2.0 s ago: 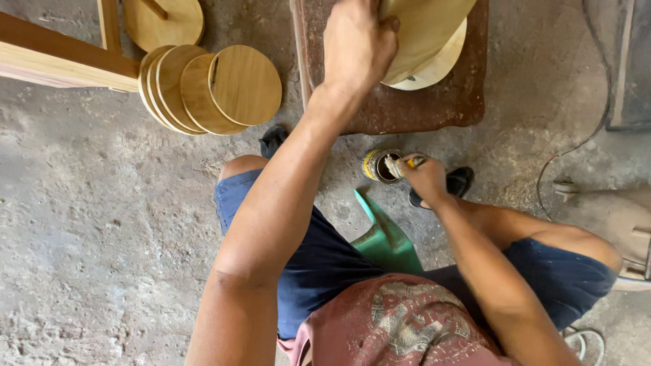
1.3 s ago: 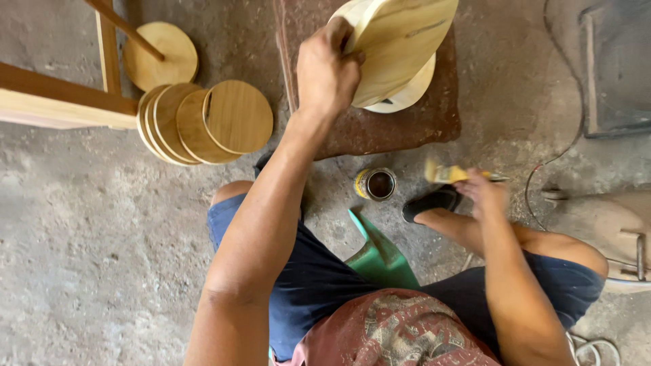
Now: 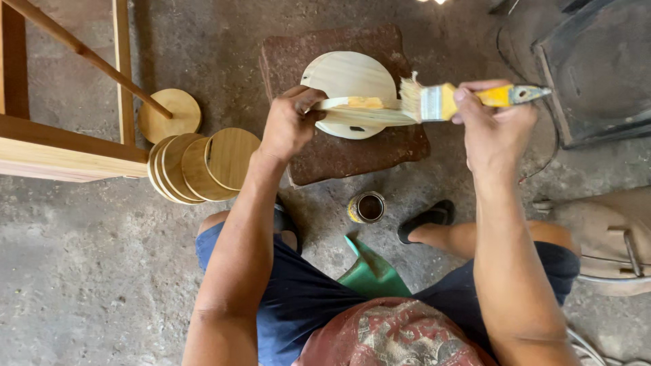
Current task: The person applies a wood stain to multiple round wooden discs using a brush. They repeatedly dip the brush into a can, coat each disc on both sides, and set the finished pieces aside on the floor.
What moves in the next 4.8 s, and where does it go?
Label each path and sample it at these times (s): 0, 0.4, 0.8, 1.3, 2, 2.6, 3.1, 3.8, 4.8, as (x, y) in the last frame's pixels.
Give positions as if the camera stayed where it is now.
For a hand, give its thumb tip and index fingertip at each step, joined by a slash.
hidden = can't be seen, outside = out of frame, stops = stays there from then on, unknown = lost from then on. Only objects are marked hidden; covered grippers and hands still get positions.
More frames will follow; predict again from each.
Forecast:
yellow-handled paintbrush: (468, 100) (454, 114) (450, 119) (450, 116) (457, 99) (428, 70) (440, 63) (402, 91) (431, 96)
wooden disc with a thin dark streak: (366, 112) (369, 107) (369, 112) (350, 103) (353, 80) (357, 93) (351, 94) (327, 88) (357, 123)
left hand: (325, 113)/(327, 99) (350, 115)/(350, 98) (346, 114)/(343, 99) (323, 102)/(312, 88) (317, 91)/(308, 80) (334, 103)/(324, 91) (327, 102)/(312, 92) (298, 85)/(291, 78) (331, 121)/(326, 108)
right hand: (460, 93)/(463, 88) (443, 109)/(450, 103) (428, 110)/(435, 104) (442, 109)/(448, 105) (447, 90)/(450, 93) (407, 68)/(414, 67) (431, 56)/(435, 59) (393, 104)/(397, 95) (448, 95)/(448, 95)

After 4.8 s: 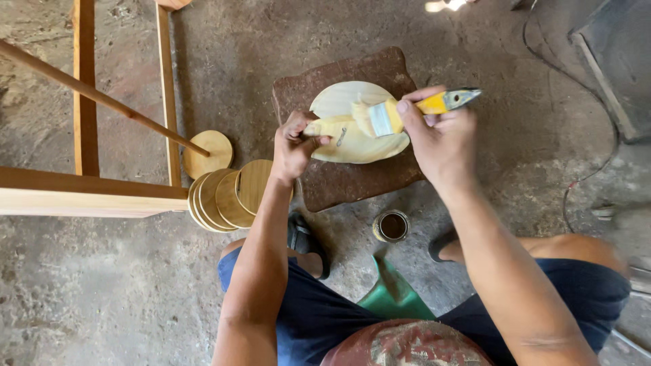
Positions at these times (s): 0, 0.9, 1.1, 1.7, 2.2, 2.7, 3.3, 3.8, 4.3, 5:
yellow-handled paintbrush: (412, 109) (433, 170) (419, 196) (409, 204) (496, 174) (402, 128) (355, 141) (437, 98) (455, 106) (382, 167)
wooden disc with a thin dark streak: (354, 139) (318, 118) (319, 125) (325, 134) (343, 121) (363, 139) (349, 115) (343, 120) (326, 112) (322, 102)
left hand: (329, 140)/(322, 129) (298, 119)/(271, 97) (290, 115)/(275, 119) (296, 120)/(283, 130) (312, 122)/(310, 112) (347, 145)/(340, 137) (334, 133)/(327, 123) (320, 127)/(312, 126) (279, 118)/(273, 113) (276, 110)/(279, 107)
right hand: (429, 105)/(430, 105) (427, 159)/(430, 159) (415, 193)/(420, 192) (407, 204)/(412, 203) (512, 169)/(507, 171) (398, 130)/(405, 124) (354, 141)/(359, 132) (426, 94)/(426, 91) (434, 100)/(441, 97) (378, 165)/(384, 159)

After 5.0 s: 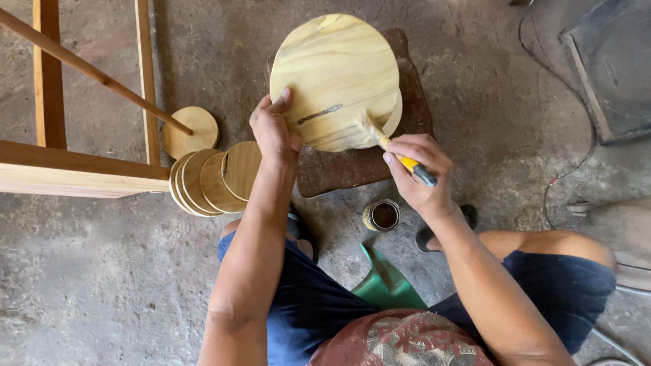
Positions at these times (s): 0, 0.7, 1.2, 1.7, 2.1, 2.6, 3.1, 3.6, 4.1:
yellow-handled paintbrush: (397, 151) (464, 106) (472, 99) (464, 100) (476, 97) (439, 102) (441, 97) (433, 99) (429, 95)
wooden disc with a thin dark streak: (334, 82) (339, 112) (344, 97) (333, 100) (348, 86) (347, 105) (339, 109) (331, 109) (321, 102)
left hand: (284, 87)/(288, 85) (319, 142)/(290, 123) (334, 140)/(335, 115) (286, 102)/(295, 113) (304, 114)/(303, 107) (312, 122)/(309, 113) (309, 126)/(305, 108) (296, 119)/(292, 109) (286, 113)/(282, 103)
right hand: (393, 149)/(400, 143) (456, 106)/(464, 104) (464, 98)/(470, 94) (457, 101)/(464, 96) (468, 93)/(475, 88) (437, 99)/(440, 94) (435, 95)/(439, 89) (423, 99)/(427, 94) (422, 89)/(424, 88)

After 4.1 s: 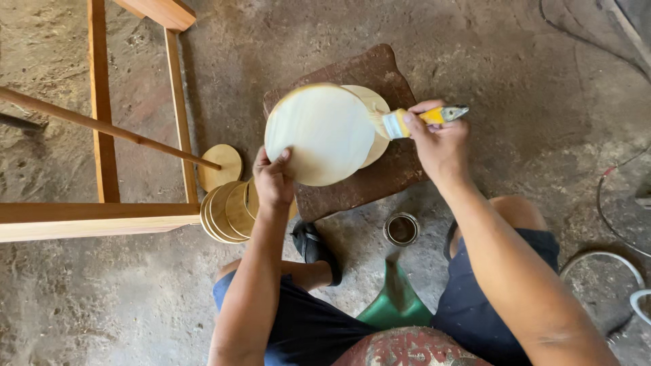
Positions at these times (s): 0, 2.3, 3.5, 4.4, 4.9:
yellow-handled paintbrush: (417, 120) (434, 110) (329, 102) (365, 170) (354, 171)
wooden disc with a thin dark streak: (319, 134) (326, 144) (316, 150) (332, 138) (331, 136)
left hand: (287, 150)/(283, 140) (295, 123)/(288, 117) (284, 122)/(279, 119) (295, 119)/(292, 121) (305, 123)/(292, 113)
right hand: (409, 115)/(411, 113) (433, 111)/(435, 104) (325, 111)/(323, 105) (356, 177)/(351, 169) (353, 169)/(351, 167)

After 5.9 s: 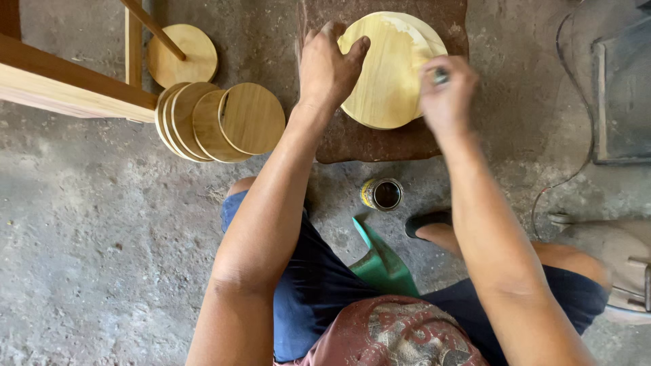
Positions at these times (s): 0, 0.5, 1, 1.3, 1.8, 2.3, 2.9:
yellow-handled paintbrush: (433, 73) (369, 17) (455, 103) (467, 89) (515, 172) (500, 208) (445, 172)
wooden disc with a thin dark streak: (384, 71) (374, 80) (381, 74) (389, 84) (377, 97) (368, 118) (127, 118)
left hand: (364, 39)/(340, 23) (364, 39)/(338, 22) (360, 38)/(336, 23) (348, 71)/(328, 72) (329, 104)/(329, 108) (311, 107)/(308, 111) (86, 97)/(85, 85)
right hand: (423, 74)/(422, 73) (368, 22)/(374, 18) (452, 97)/(455, 98) (458, 89)/(463, 86) (508, 169)/(515, 163) (488, 208)/(508, 206) (444, 176)/(451, 177)

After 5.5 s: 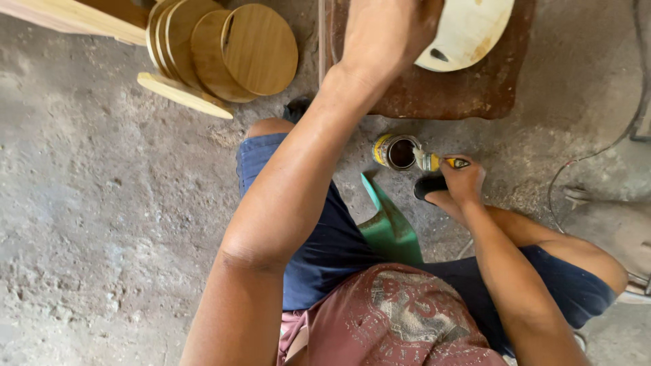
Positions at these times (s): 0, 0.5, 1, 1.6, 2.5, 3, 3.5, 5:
yellow-handled paintbrush: (439, 162) (609, 110) outside outside (490, 94) (530, 47) outside (497, 73)
wooden disc with a dark knot: hidden (451, 8) (444, 12) (442, 25) (440, 25) (437, 20) (435, 23) (429, 29)
right hand: (444, 162)/(448, 159) (612, 114)/(626, 115) outside outside (492, 79)/(494, 81) (498, 44)/(502, 42) outside (486, 71)/(488, 73)

